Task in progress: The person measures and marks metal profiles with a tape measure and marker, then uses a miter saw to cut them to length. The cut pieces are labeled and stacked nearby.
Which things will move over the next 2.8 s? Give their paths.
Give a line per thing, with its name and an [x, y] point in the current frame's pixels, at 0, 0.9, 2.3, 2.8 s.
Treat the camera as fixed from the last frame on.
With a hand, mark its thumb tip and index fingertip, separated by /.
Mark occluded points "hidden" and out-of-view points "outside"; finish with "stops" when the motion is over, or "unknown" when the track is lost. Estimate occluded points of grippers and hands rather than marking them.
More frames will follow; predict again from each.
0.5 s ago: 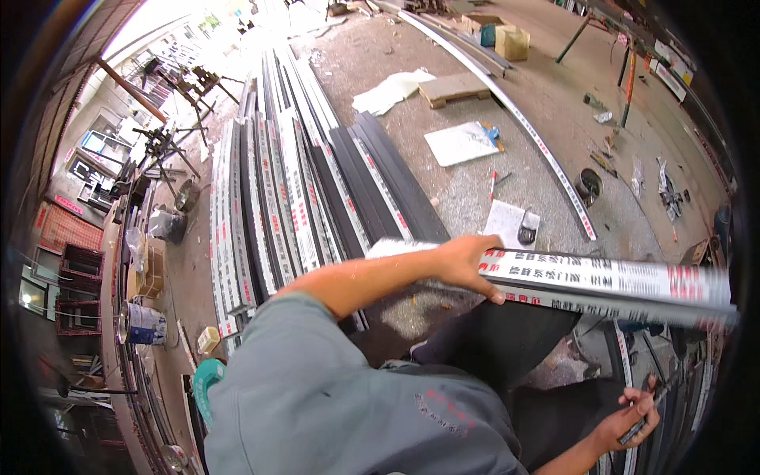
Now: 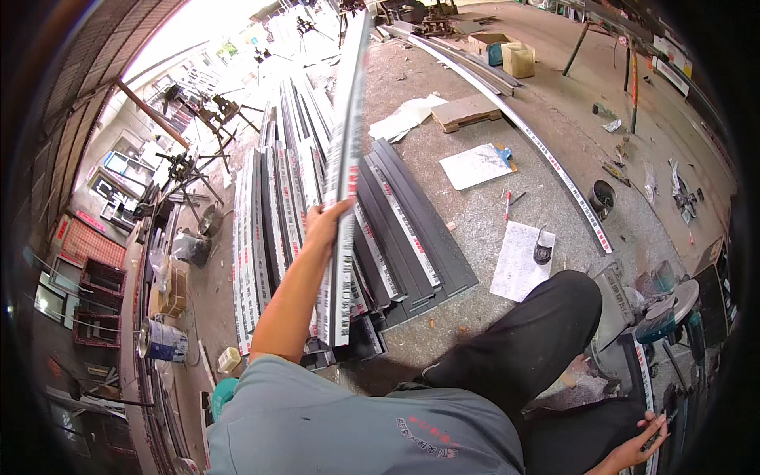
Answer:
metal profile with white printed film: [344, 178] [322, 214] [386, 218] [386, 218]
black marker pen: [657, 433] [648, 453] [640, 461] [643, 458]
left hand: [350, 203]/[338, 208] [333, 232]/[301, 216] [568, 358]/[573, 283] [567, 357]/[593, 311]
right hand: [663, 417]/[661, 414] [658, 433]/[655, 427] [641, 451]/[649, 448] [642, 447]/[648, 446]

